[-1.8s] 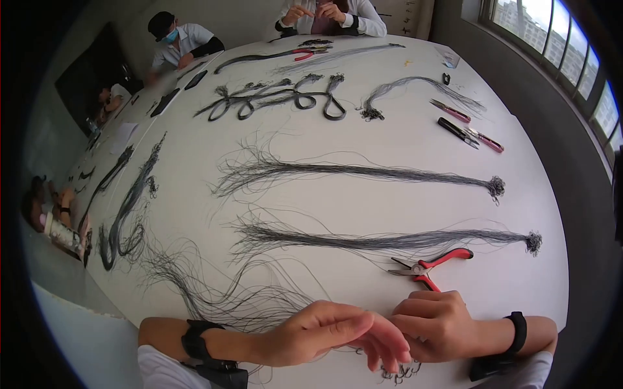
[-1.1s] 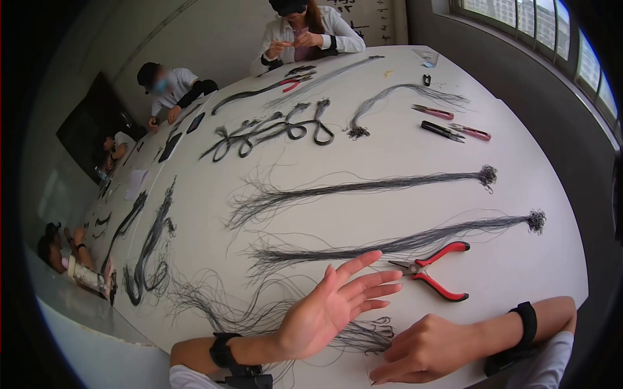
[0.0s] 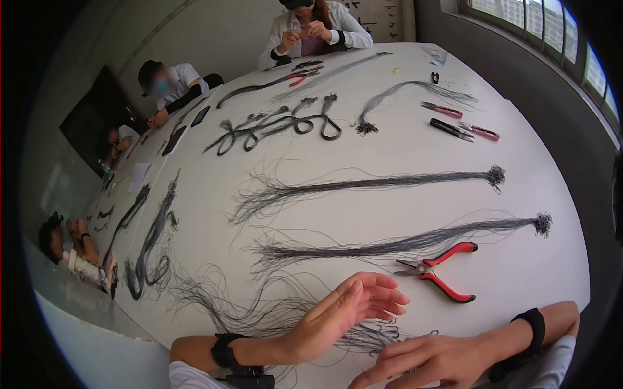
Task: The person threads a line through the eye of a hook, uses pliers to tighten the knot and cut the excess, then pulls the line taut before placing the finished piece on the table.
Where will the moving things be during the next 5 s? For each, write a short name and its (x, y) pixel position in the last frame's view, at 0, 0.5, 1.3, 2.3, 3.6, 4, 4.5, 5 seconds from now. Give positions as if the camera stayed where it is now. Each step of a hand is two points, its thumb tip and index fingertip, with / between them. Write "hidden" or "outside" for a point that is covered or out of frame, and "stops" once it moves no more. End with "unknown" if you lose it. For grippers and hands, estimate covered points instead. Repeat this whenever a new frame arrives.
fishing hook with line: hidden (409, 344) (424, 313) (408, 284) (388, 317) (389, 316) (390, 302) (378, 286)
left hand: (354, 280)/(391, 281) (365, 297)/(396, 318) (377, 313)/(396, 351) (332, 282)/(405, 304) (379, 322)/(388, 326) (379, 323)/(385, 323) (377, 311)/(381, 311) (367, 295)/(372, 294)
right hand: outside (416, 349)/(408, 358) (429, 317)/(417, 326) (417, 286)/(416, 295) (411, 329)/(395, 318) (411, 326)/(396, 316) (406, 312)/(396, 296) (414, 284)/(414, 275)

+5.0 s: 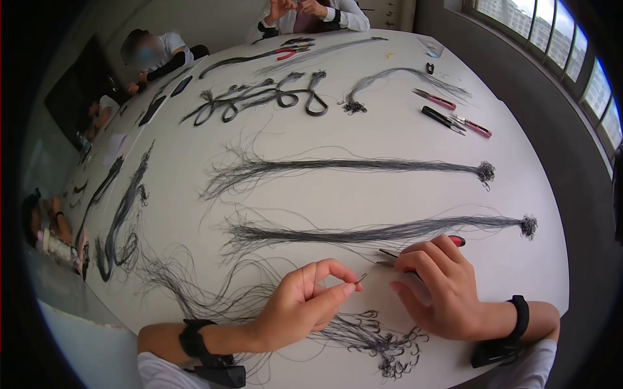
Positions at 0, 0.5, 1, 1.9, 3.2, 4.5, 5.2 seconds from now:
red-handled pliers: (411, 263) (411, 263) (411, 263) (411, 263) (411, 263) (415, 255) (410, 249)
fishing hook with line: (362, 278) (362, 269) (344, 257) (367, 283) (348, 257) (355, 266) (350, 258)
left hand: (350, 287)/(355, 287) (349, 279)/(361, 281) (330, 264)/(344, 264) (350, 290)/(361, 287) (330, 270)/(349, 270) (341, 277)/(348, 272) (337, 271)/(345, 264)
right hand: (401, 278)/(403, 269) (364, 339)/(360, 314) (366, 323)/(371, 324) (391, 286)/(387, 304) (373, 330)/(372, 330) (420, 272)/(425, 263) (413, 269)/(418, 254)

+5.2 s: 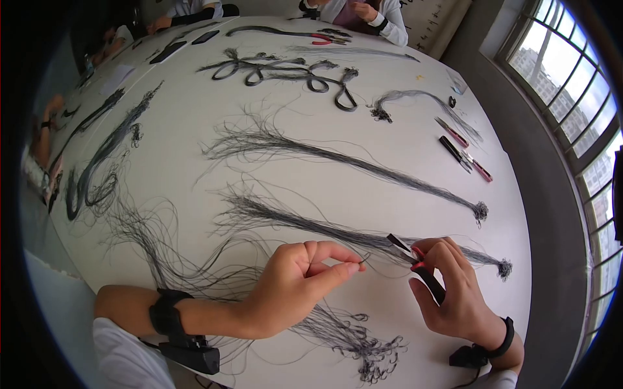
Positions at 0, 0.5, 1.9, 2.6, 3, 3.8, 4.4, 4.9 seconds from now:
red-handled pliers: (419, 263) (400, 266) (397, 272) (403, 268) (402, 267) (467, 214) (417, 261) (416, 287)
fishing hook with line: (365, 260) (365, 261) (359, 259) (368, 259) (367, 258) (365, 265) (364, 270) (384, 308)
bundle of gray lines with hooks: (368, 239) (368, 239) (368, 239) (368, 239) (368, 239) (377, 239) (380, 232) (380, 232)
left hand: (351, 270)/(356, 265) (351, 270)/(356, 264) (354, 268)/(352, 267) (359, 270)/(368, 286) (354, 268)/(364, 289) (352, 296)/(354, 317) (358, 278)/(365, 298) (372, 311)/(377, 336)
right hand: (417, 281)/(429, 268) (398, 285)/(413, 275) (386, 284)/(397, 271) (388, 285)/(400, 269) (390, 283)/(401, 269) (443, 230)/(446, 241) (405, 278)/(407, 261) (394, 312)/(377, 310)

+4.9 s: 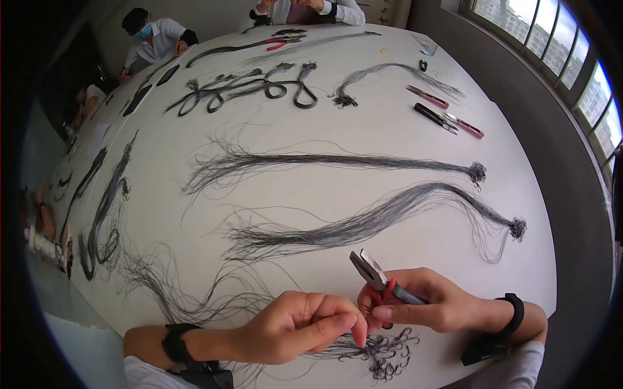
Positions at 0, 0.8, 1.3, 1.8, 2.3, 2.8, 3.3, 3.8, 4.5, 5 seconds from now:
red-handled pliers: (386, 287) (389, 283) (393, 280) (393, 299) (389, 277) (384, 280) (384, 284) (384, 283) (388, 280) (385, 277)
fishing hook with line: (365, 310) (365, 311) (367, 303) (364, 304) (347, 277) (344, 278) (345, 279) (352, 286) (355, 280) (352, 280)
left hand: (348, 316)/(362, 339) (349, 316)/(359, 308) (345, 318)/(355, 308) (351, 315)/(354, 304) (330, 286)/(337, 288) (335, 289)/(340, 287) (340, 289)/(349, 285) (345, 304)/(361, 331) (340, 295)/(350, 328) (346, 298)/(360, 324)
right hand: (377, 313)/(361, 312) (376, 311)/(368, 308) (380, 305)/(374, 306) (382, 313)/(376, 306) (379, 294)/(388, 264) (371, 298)/(386, 269) (369, 302)/(391, 282) (370, 301)/(387, 280) (374, 300)/(389, 280) (372, 295)/(389, 274)

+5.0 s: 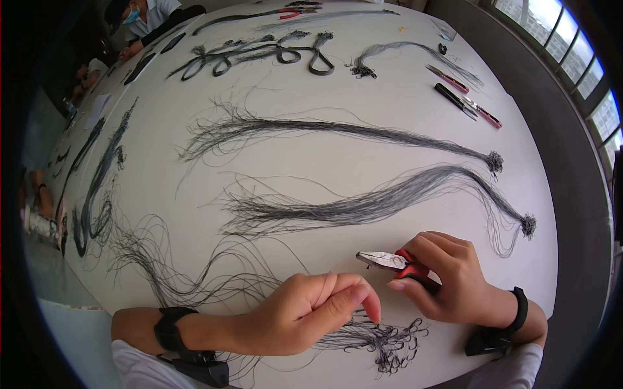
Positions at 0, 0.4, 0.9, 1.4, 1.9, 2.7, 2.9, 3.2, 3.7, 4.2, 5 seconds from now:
red-handled pliers: (406, 265) (408, 272) (418, 264) (424, 275) (403, 322) (398, 271) (396, 269) (391, 265) stops
fishing hook with line: (369, 265) (370, 273) (375, 265) (376, 271) (340, 335) (357, 268) (363, 273) (382, 306) stops
left hand: (365, 286)/(375, 315) (364, 292)/(372, 313) (352, 275)/(358, 309) (345, 261)/(333, 304) (356, 286)/(300, 294) (329, 262)/(301, 299) (343, 278)/(330, 311) (363, 311)/(355, 340) (368, 309)/(360, 341) (367, 308)/(375, 302) (364, 311)/(376, 304)
right hand: (388, 284)/(408, 261) (386, 294)/(405, 265) (392, 287)/(408, 260) (391, 298)/(406, 264) (374, 327)/(392, 294) (391, 285)/(386, 254) (392, 281)/(386, 250) (383, 313)/(382, 290) (387, 314)/(381, 304) (393, 311)/(391, 306) (393, 312)/(391, 309)

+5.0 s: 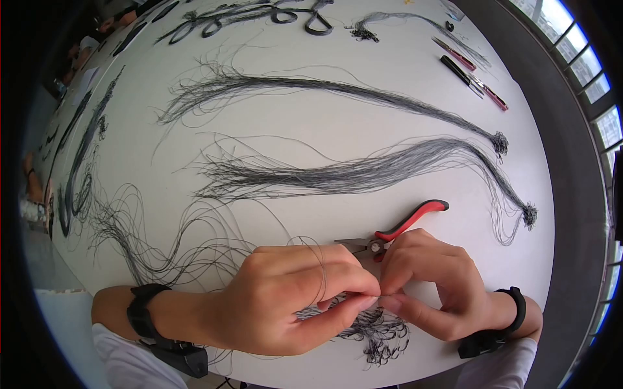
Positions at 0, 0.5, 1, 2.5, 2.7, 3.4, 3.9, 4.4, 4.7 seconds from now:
fishing hook with line: (380, 297) (380, 295) (390, 292) (389, 288) (405, 250) (413, 283) (420, 315) (550, 233) (558, 227)
left hand: (355, 298)/(371, 292) (356, 298)/(370, 290) (355, 294)/(370, 286) (353, 294)/(369, 284) (347, 258)/(361, 248) (366, 189)/(387, 211) (478, 311)/(452, 297) (409, 181)/(388, 240) (343, 175)/(319, 212)
right hand: (389, 301)/(387, 297) (390, 302)/(385, 299) (393, 300)/(390, 303) (409, 295)/(401, 301) (423, 255)/(418, 264) (452, 222)/(440, 189) (403, 299)/(373, 279) (534, 211)/(539, 220) (542, 203)/(545, 210)

